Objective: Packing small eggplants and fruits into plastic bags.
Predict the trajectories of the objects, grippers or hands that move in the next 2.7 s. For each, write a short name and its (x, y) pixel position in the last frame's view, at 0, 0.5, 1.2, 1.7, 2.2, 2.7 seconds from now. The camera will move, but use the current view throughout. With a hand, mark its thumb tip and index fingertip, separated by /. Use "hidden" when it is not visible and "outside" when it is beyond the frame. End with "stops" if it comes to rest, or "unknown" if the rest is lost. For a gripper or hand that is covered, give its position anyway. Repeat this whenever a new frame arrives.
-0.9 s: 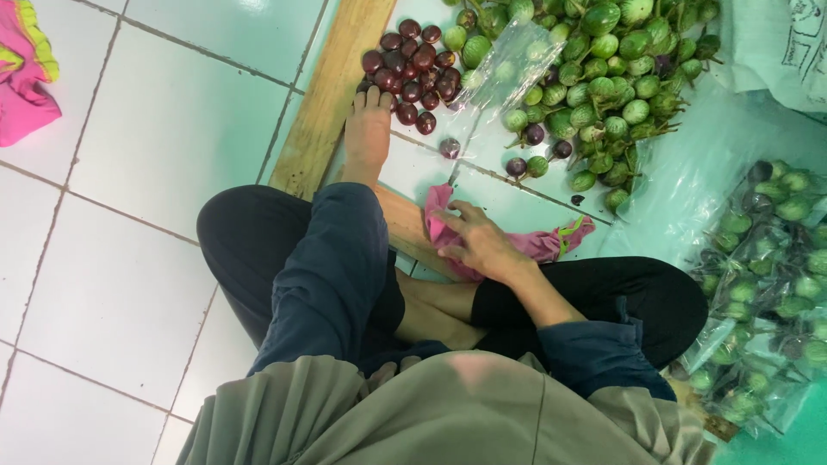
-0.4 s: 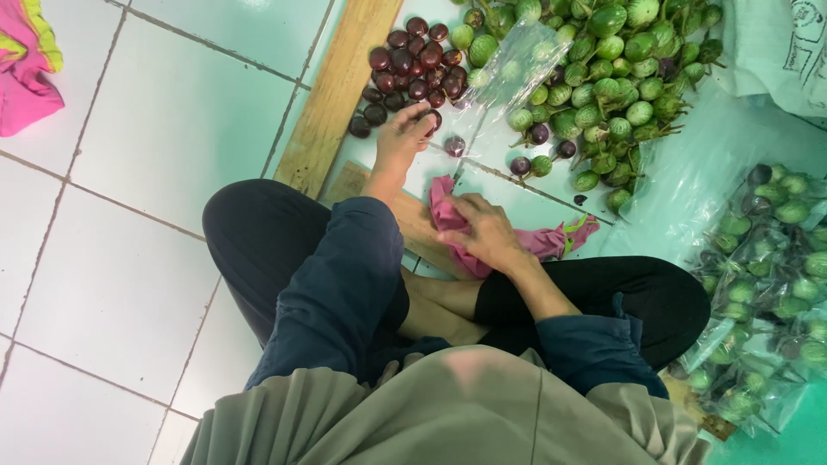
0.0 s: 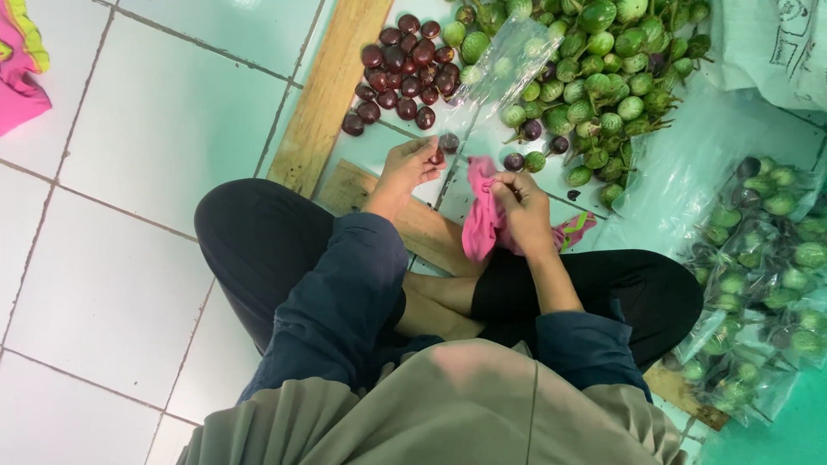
pink cloth with green trim: (486, 217) (472, 206) (472, 209) (469, 210) (464, 201) (473, 199)
small dark red fruit: (437, 156) hidden hidden hidden (455, 180) (470, 170)
left hand: (438, 138)/(436, 141) (470, 184)/(475, 182) (470, 168)/(468, 170) (475, 172)/(468, 178) (460, 163)/(461, 170) (471, 172)/(478, 167)
right hand: (496, 182)/(492, 177) (466, 193)/(468, 168) (470, 186)/(484, 178) (459, 194)/(476, 178) (461, 191)/(472, 158) (475, 184)/(488, 170)

